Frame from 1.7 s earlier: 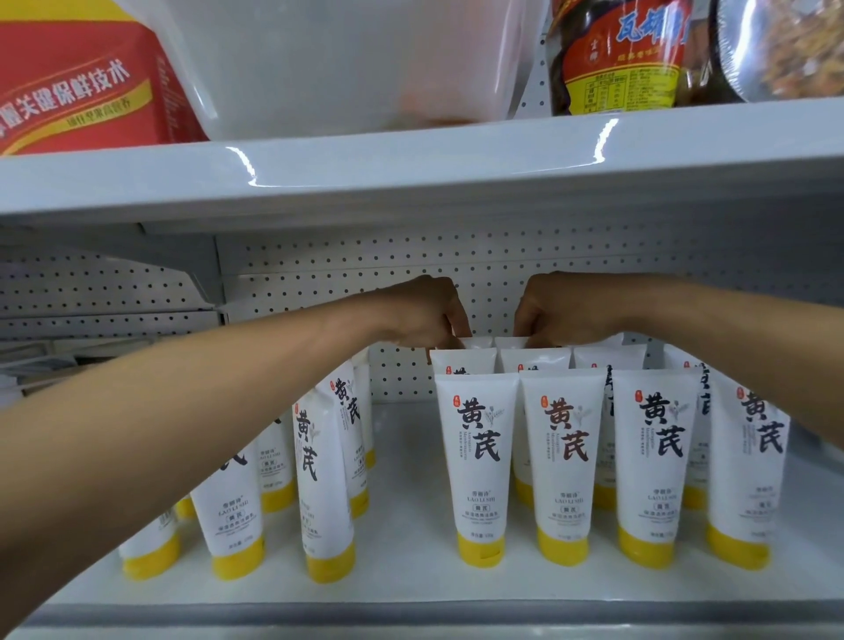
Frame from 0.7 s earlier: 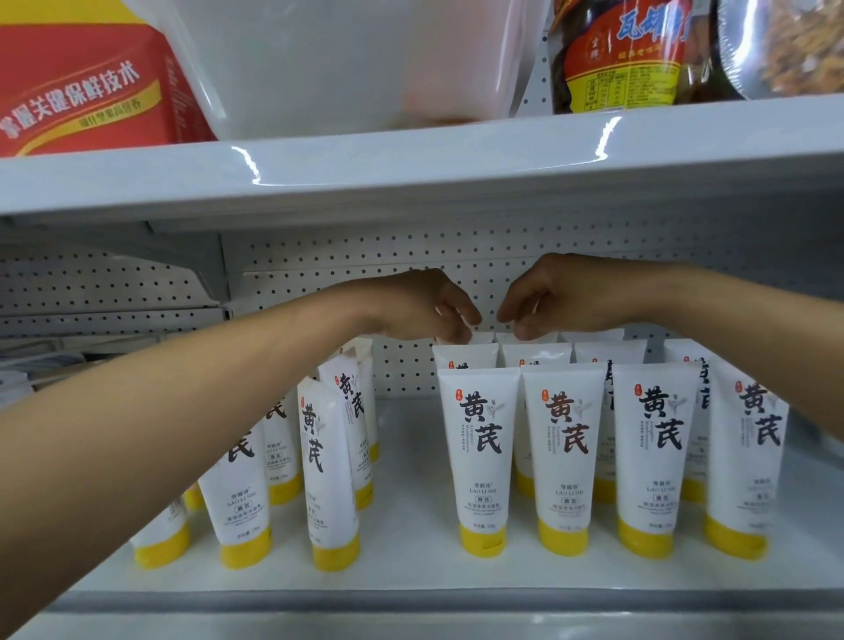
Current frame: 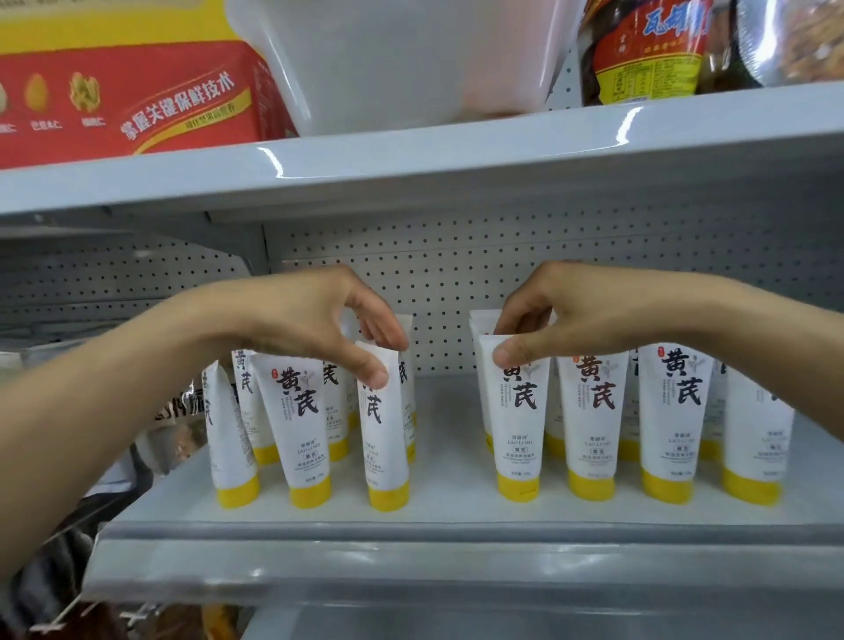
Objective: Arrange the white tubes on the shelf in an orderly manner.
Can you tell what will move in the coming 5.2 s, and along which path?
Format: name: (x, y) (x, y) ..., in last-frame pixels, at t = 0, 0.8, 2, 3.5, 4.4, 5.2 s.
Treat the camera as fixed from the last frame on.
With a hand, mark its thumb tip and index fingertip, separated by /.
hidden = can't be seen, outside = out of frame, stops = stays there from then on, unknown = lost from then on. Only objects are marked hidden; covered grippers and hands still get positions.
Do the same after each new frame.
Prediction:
white tube with yellow cap: (382, 426) (439, 416) stops
white tube with yellow cap: (407, 396) (407, 396) (394, 390) (428, 330) stops
white tube with yellow cap: (407, 356) hidden hidden (398, 367) (451, 313) (424, 317)
left hand: (396, 384)/(412, 353) (451, 373)/(442, 369) (410, 343)/(377, 354) (393, 321)/(415, 309) (447, 321)/(453, 315) (437, 317)/(460, 308)
right hand: (487, 360)/(497, 359) (500, 379)/(518, 371) (498, 315)/(491, 304) (495, 300)/(481, 295) (501, 311)/(488, 324) (481, 293)/(466, 292)

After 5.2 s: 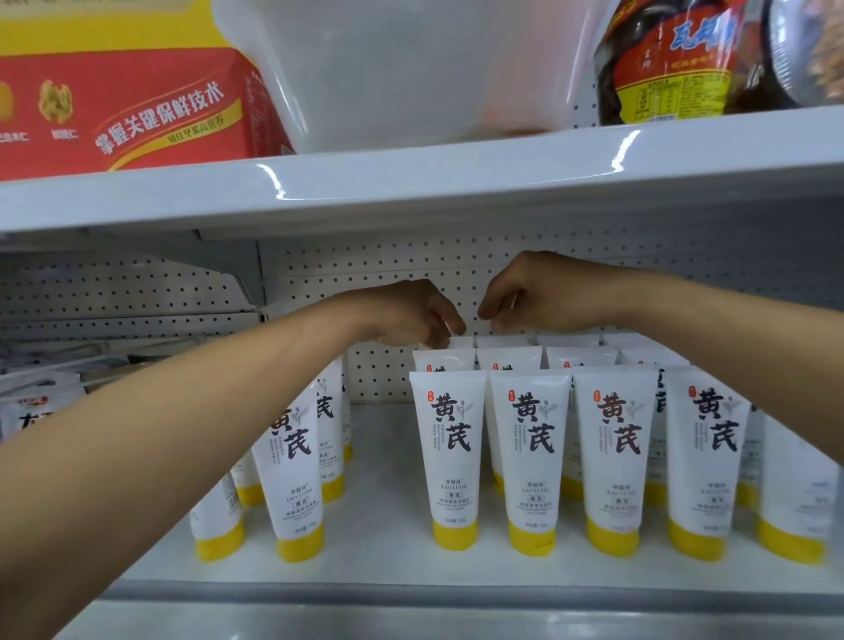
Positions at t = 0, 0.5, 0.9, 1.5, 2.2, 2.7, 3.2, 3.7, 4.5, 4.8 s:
white tube with yellow cap: (291, 470) (291, 470) (303, 464) (372, 457) stops
white tube with yellow cap: (327, 425) (327, 425) (327, 425) (327, 425) (327, 425) (327, 425) (305, 433) (359, 364) (385, 362) (384, 363)
left hand: (441, 344)/(465, 334) (378, 331)/(369, 312) (308, 414)/(308, 403) (373, 403)/(385, 393) (380, 404)/(390, 395) (382, 407)/(389, 401) (319, 386)/(317, 374) (372, 374)/(376, 370) (390, 373)/(399, 366) (374, 326)/(382, 313)
right hand: (489, 320)/(472, 318) (424, 363)/(427, 362) (426, 418)/(453, 410) (425, 416)/(454, 409) (426, 416)/(449, 409) (425, 416)/(445, 410) (435, 353)/(432, 342) (434, 369)/(432, 372) (434, 368)/(429, 372) (435, 332)/(424, 328)

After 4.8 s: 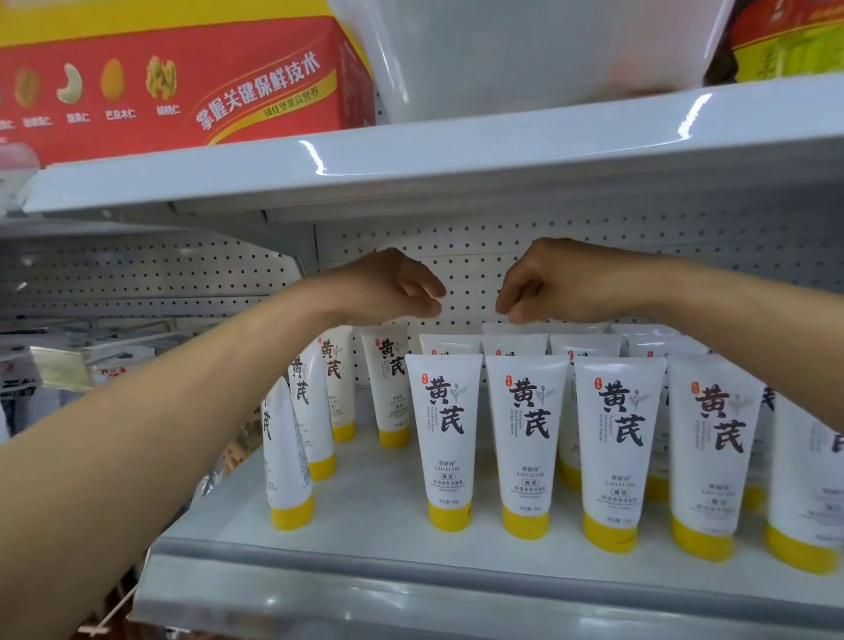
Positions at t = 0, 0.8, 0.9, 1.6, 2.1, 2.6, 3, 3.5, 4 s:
white tube with yellow cap: (283, 449) (283, 449) (283, 449) (283, 449) (283, 449) (283, 449) (297, 434) (374, 431) (374, 437)
white tube with yellow cap: (389, 383) (446, 328) (459, 327) (458, 327) (458, 327) hidden hidden hidden hidden
left hand: (442, 308)/(448, 296) (443, 334)/(450, 322) (451, 336)/(457, 325) (459, 338)/(466, 323) (436, 287)/(431, 265) (308, 425)/(255, 363) (328, 493)/(303, 436) (412, 482)/(363, 426) (353, 420)/(308, 410)
right hand: (506, 316)/(493, 312) (509, 334)/(502, 334) (509, 335)/(502, 335) (500, 326)/(489, 320) (479, 308)/(474, 298) (427, 384)/(430, 341) (424, 412)/(442, 404) (419, 411)/(439, 404) (402, 379)/(429, 379)

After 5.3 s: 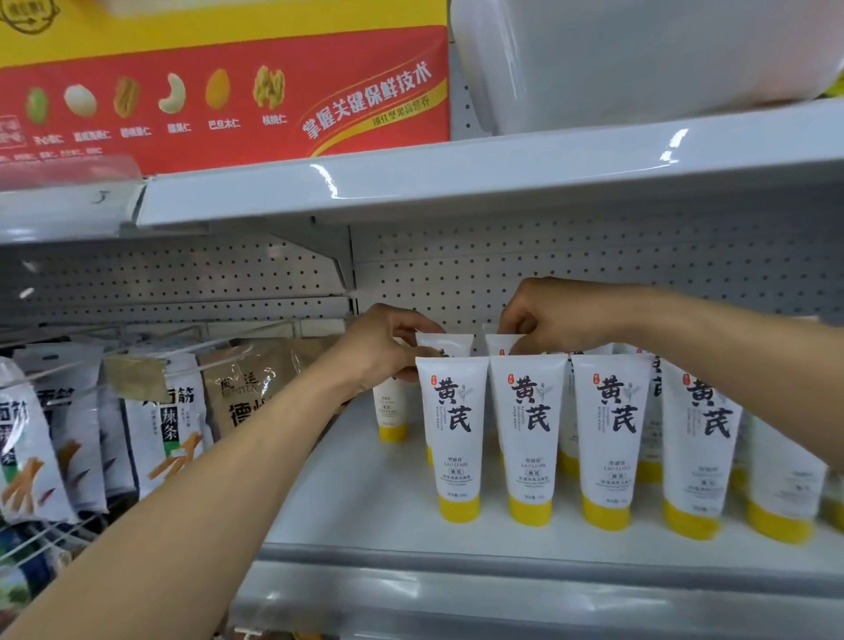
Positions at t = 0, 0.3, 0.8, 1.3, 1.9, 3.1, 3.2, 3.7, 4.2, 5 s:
white tube with yellow cap: (390, 400) (390, 400) (390, 400) (388, 380) (456, 328) (464, 330) (464, 329) (452, 330) hidden hidden
left hand: (440, 356)/(446, 339) (448, 359)/(450, 340) (451, 360)/(455, 342) (387, 341)/(391, 323) (442, 331)/(447, 324) (448, 332)/(455, 328) (450, 330)/(454, 326) (431, 310)/(438, 296) (419, 373)/(403, 347) (484, 497)/(436, 450)
right hand: (505, 359)/(505, 360) (504, 359)/(504, 361) (505, 358)/(502, 358) (503, 318)/(493, 307) (500, 332)/(496, 335) (499, 331)/(493, 335) (500, 332)/(494, 336) (505, 311)/(488, 300) (546, 341)/(532, 329) (526, 499)/(565, 505)

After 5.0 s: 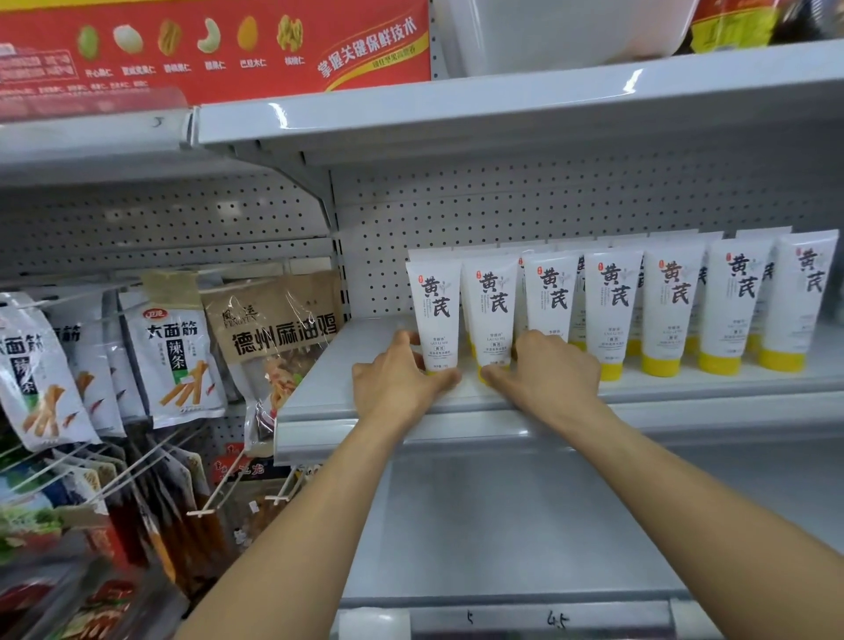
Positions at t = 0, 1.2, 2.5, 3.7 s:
left hand: (460, 366)/(422, 340) (566, 374)/(535, 355) (567, 354)/(532, 348) (688, 355)/(642, 361)
right hand: (490, 362)/(518, 364) (627, 351)/(644, 348) (644, 363)/(636, 355) (787, 354)/(800, 358)

